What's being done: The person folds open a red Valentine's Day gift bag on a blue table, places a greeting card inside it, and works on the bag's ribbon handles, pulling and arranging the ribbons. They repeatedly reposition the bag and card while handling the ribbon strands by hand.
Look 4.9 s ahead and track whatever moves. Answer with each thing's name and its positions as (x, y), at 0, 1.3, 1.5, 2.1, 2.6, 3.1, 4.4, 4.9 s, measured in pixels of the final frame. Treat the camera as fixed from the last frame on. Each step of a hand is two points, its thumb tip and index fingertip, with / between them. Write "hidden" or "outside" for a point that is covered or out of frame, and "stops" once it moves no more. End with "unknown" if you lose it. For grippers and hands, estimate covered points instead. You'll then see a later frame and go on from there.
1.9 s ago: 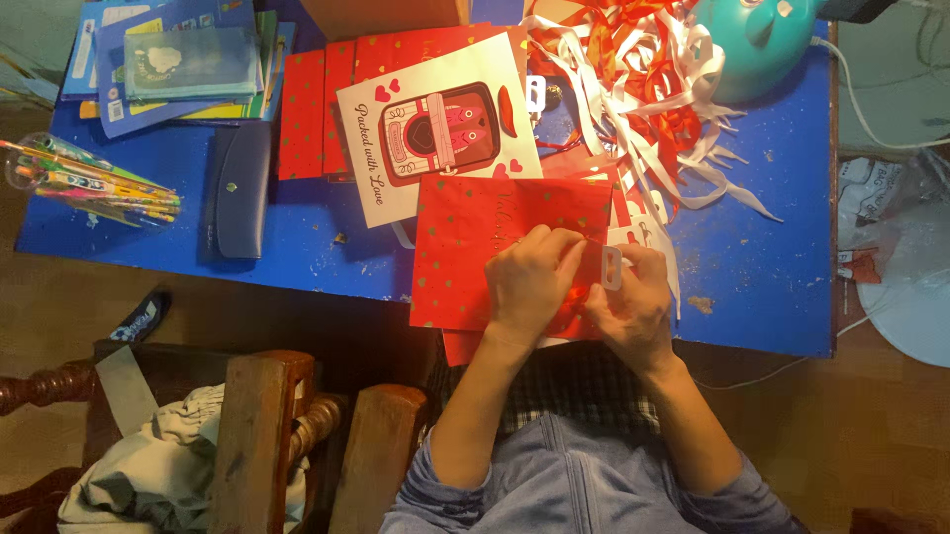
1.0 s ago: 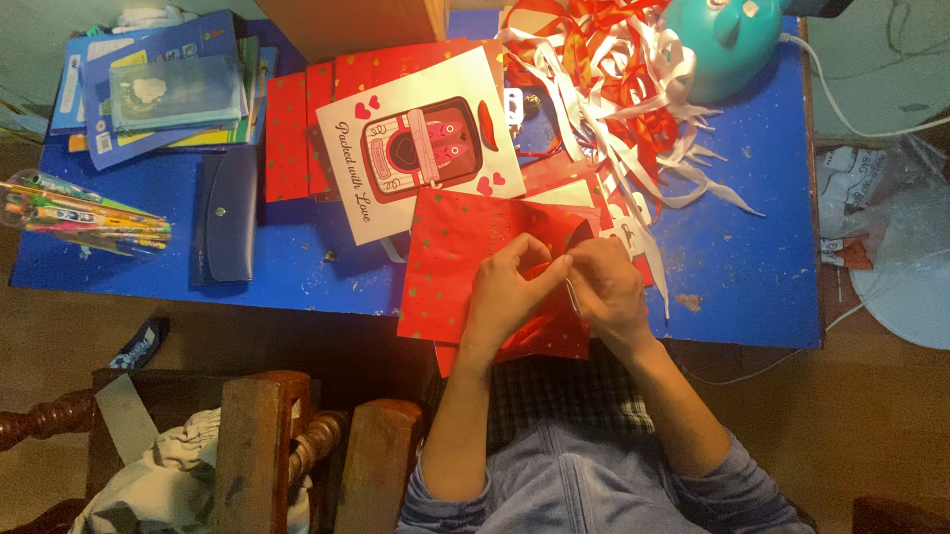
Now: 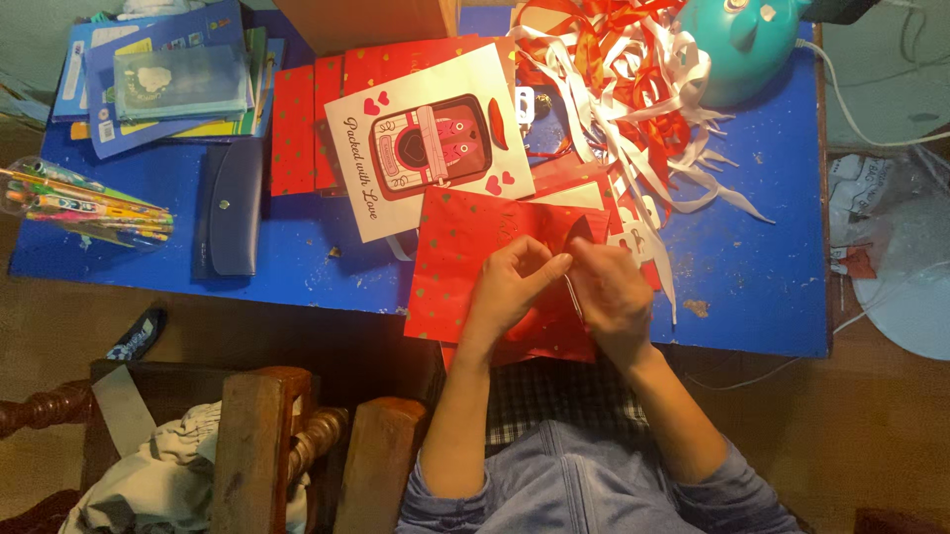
red gift bag with gold dots: (505, 273) (504, 272) (505, 272) (507, 272) (509, 272) (511, 276) (511, 292) (496, 276)
red ribbon handle: (576, 255) (606, 258) (595, 257) (642, 248) (592, 250) hidden hidden hidden
left hand: (565, 260)/(550, 270) (564, 261)/(547, 268) (566, 260)/(548, 267) (557, 251)/(543, 267) (563, 255)/(545, 277) (526, 249)/(517, 286) (538, 267)/(516, 303) (522, 242)/(514, 279)
right hand: (578, 270)/(582, 243) (568, 271)/(568, 254) (578, 268)/(578, 263) (664, 242)/(655, 237) (597, 272)/(578, 256) (564, 299)/(552, 276) (594, 323)/(572, 306) (574, 321)/(594, 240)

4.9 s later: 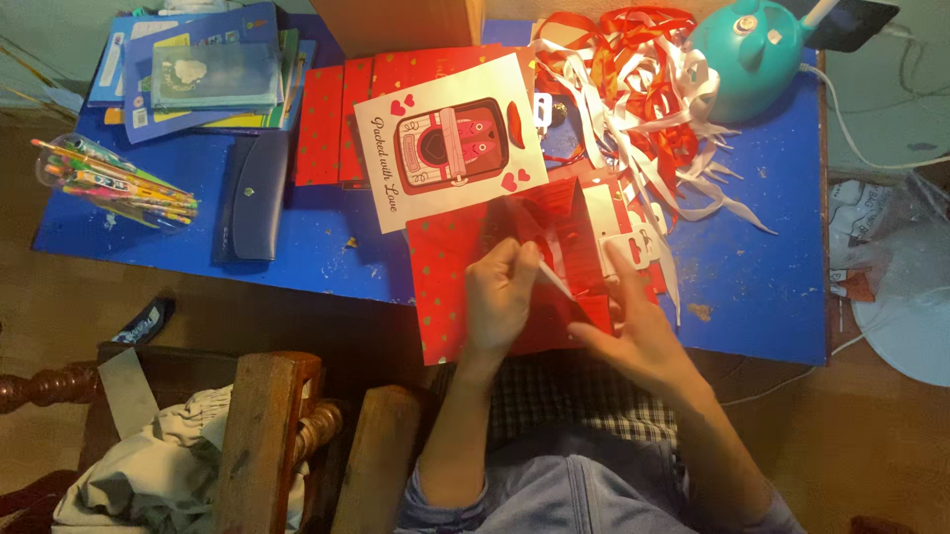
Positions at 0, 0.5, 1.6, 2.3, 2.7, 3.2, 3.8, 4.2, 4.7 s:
red gift bag with gold dots: (505, 276) (511, 194) (446, 110) stops
red and white gift bag with barcode: (601, 223) (601, 223) (601, 223) (601, 223) (601, 223) (601, 223) (601, 223) (601, 223) (522, 272)
red ribbon strand: hidden hidden (665, 166) (681, 167) (727, 130) (700, 230) (690, 227) (632, 194) hidden
white ribbon handle: hidden hidden hidden hidden hidden hidden (666, 216) (716, 220) (601, 286)
left hand: (532, 243)/(522, 279) (575, 265)/(571, 273) (638, 309)/(580, 231) (624, 304)/(587, 238) (620, 306)/(587, 239) (615, 309)/(585, 244) (615, 303)/(588, 242) (613, 304)/(591, 261) (576, 304)/(569, 302)
right hand: (578, 323)/(601, 246) (604, 236)/(598, 212) (680, 211)/(670, 203) (719, 168)/(723, 169) (840, 66)/(831, 70) (691, 269)/(682, 254) (712, 257)/(719, 249) (772, 158)/(777, 161) (602, 287)/(601, 280)

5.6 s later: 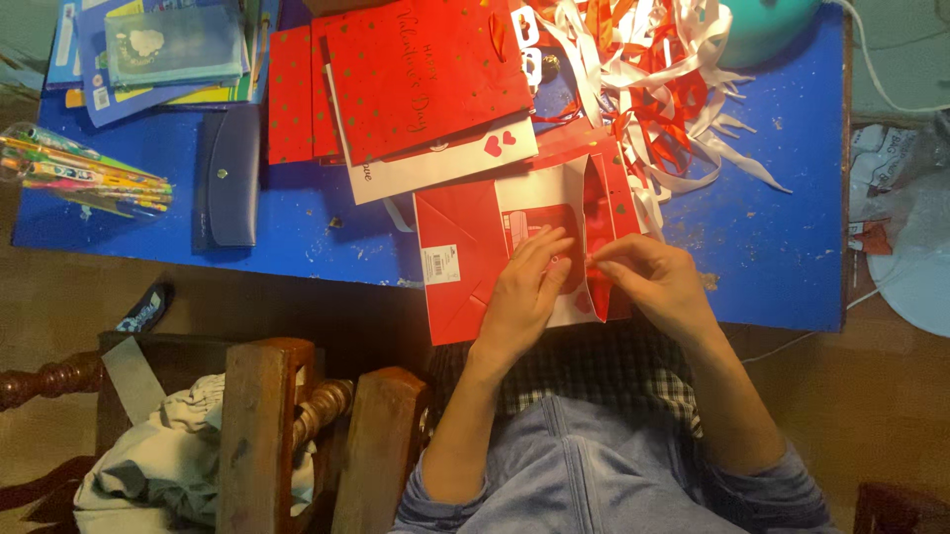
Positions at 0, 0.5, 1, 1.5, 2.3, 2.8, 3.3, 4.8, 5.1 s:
white ribbon handle: (592, 261) (586, 267) (577, 259) (560, 267) (536, 254) (531, 257) (546, 253) (553, 273) (555, 290)
left hand: (569, 266)/(568, 245) (579, 277)/(575, 267) (563, 261)/(562, 258) (576, 264)/(576, 255) (552, 248)/(560, 252) (540, 248)/(548, 253) (566, 260)/(566, 256) (550, 258)/(551, 248) (576, 276)/(575, 252)
right hand: (602, 265)/(594, 258) (606, 272)/(603, 259) (601, 268)/(595, 264) (603, 269)/(599, 269) (604, 279)/(596, 266) (597, 278)/(596, 271) (580, 282)/(589, 275) (590, 273)/(583, 268) (593, 272)/(583, 267)

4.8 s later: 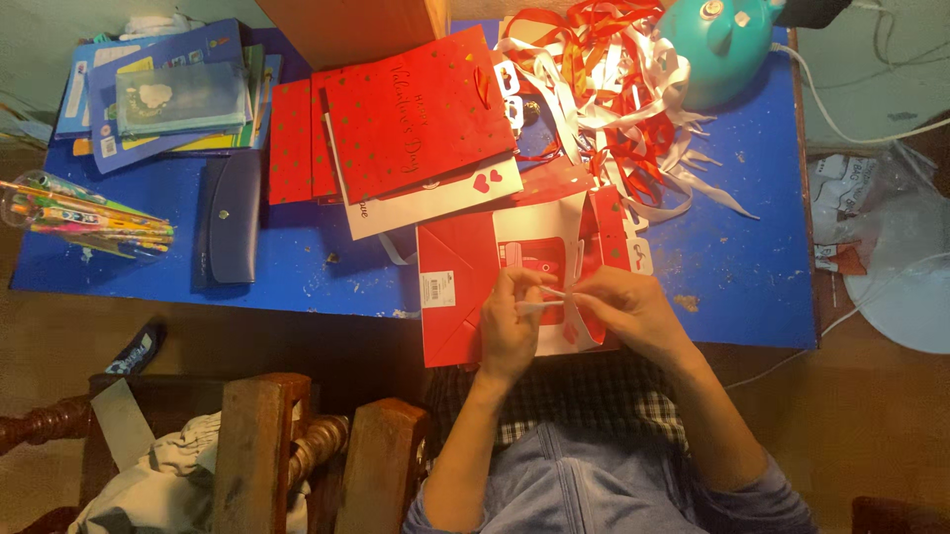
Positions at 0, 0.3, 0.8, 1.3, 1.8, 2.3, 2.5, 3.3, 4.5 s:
white ribbon handle: (543, 301) (547, 318) (539, 305) (509, 298) (525, 315) (557, 297) (559, 297) (556, 293) (546, 293)
left hand: (540, 287)/(541, 277) (566, 303)/(563, 280) (542, 293)/(545, 277) (469, 283)/(472, 250) (518, 289)/(502, 269) (564, 310)/(560, 293) (551, 294)/(549, 289) (550, 288)/(545, 289) (550, 263)/(554, 238)
right hand: (579, 300)/(572, 296) (582, 300)/(572, 294) (577, 302)/(567, 294) (570, 307)/(570, 299) (572, 307)/(571, 299) (584, 306)/(583, 296) (585, 303)/(584, 294) (589, 289)/(584, 283) (589, 277)/(593, 260)

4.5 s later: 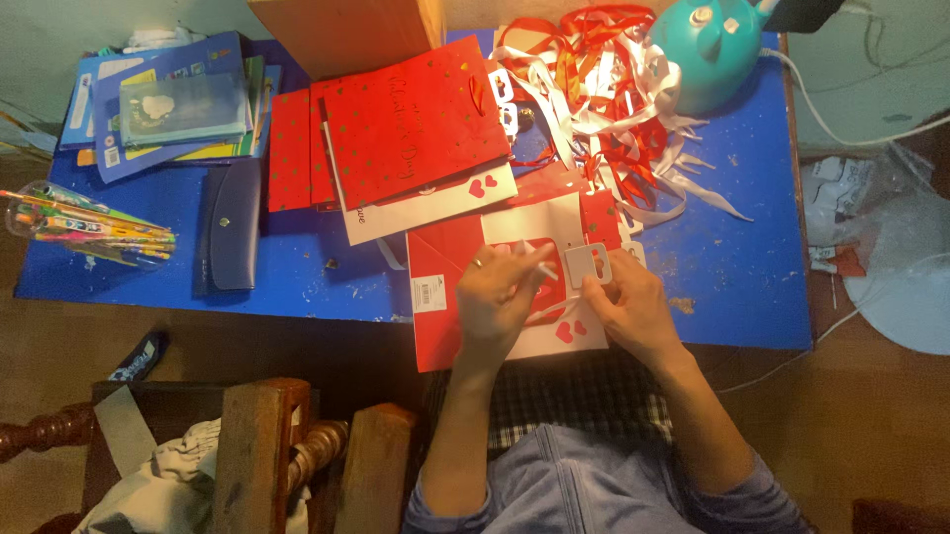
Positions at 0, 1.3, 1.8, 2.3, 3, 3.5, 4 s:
white ribbon handle: (543, 297) (548, 313) (551, 313) (548, 317) (542, 317) (534, 323) (538, 327)
left hand: (547, 267)/(550, 242) (549, 254)/(543, 251) (550, 261)/(546, 263) (535, 262)/(536, 265) (543, 262)/(537, 261) (539, 262)/(536, 254) (557, 259)/(535, 263)
right hand: (587, 281)/(590, 264) (577, 289)/(581, 269) (574, 290)/(571, 244) (576, 293)/(568, 243) (566, 296)/(554, 248) (565, 270)/(548, 247) (558, 267)/(554, 261)

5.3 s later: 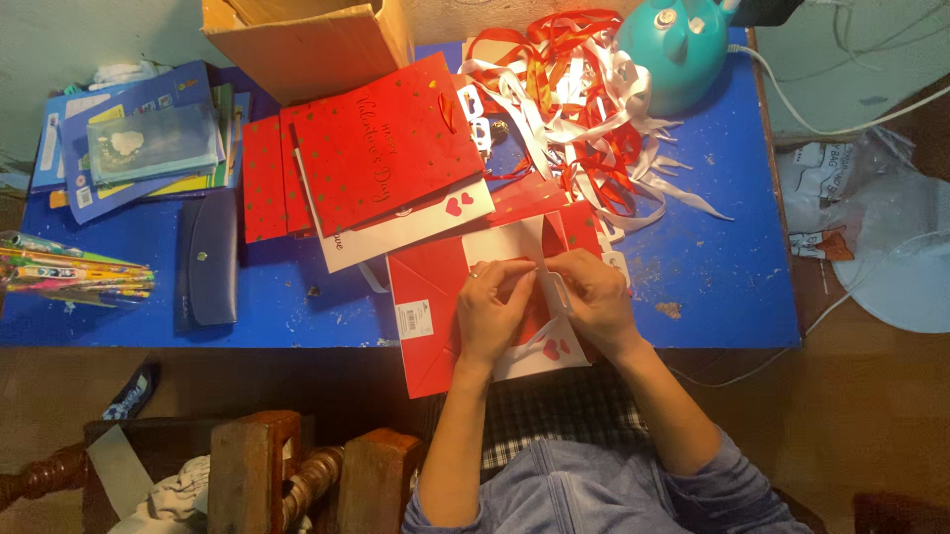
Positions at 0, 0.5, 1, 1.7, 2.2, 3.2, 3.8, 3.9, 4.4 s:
white ribbon handle: (531, 338) (534, 323) (537, 315) (526, 288) (527, 288) (601, 249) (532, 294) (540, 292) (536, 298)
left hand: (533, 275)/(529, 266) (532, 274)/(527, 264) (531, 277)/(528, 266) (516, 276)/(523, 259) (539, 275)/(529, 260) (559, 296)/(542, 292) (513, 297)/(500, 321) (504, 296)/(487, 321) (537, 334)/(536, 317)
right hand: (549, 274)/(545, 260) (550, 274)/(547, 246) (553, 276)/(553, 252) (559, 271)/(565, 259) (558, 269)/(556, 253) (646, 243)/(628, 225) (553, 300)/(528, 279) (569, 301)/(555, 260) (568, 314)/(566, 268)

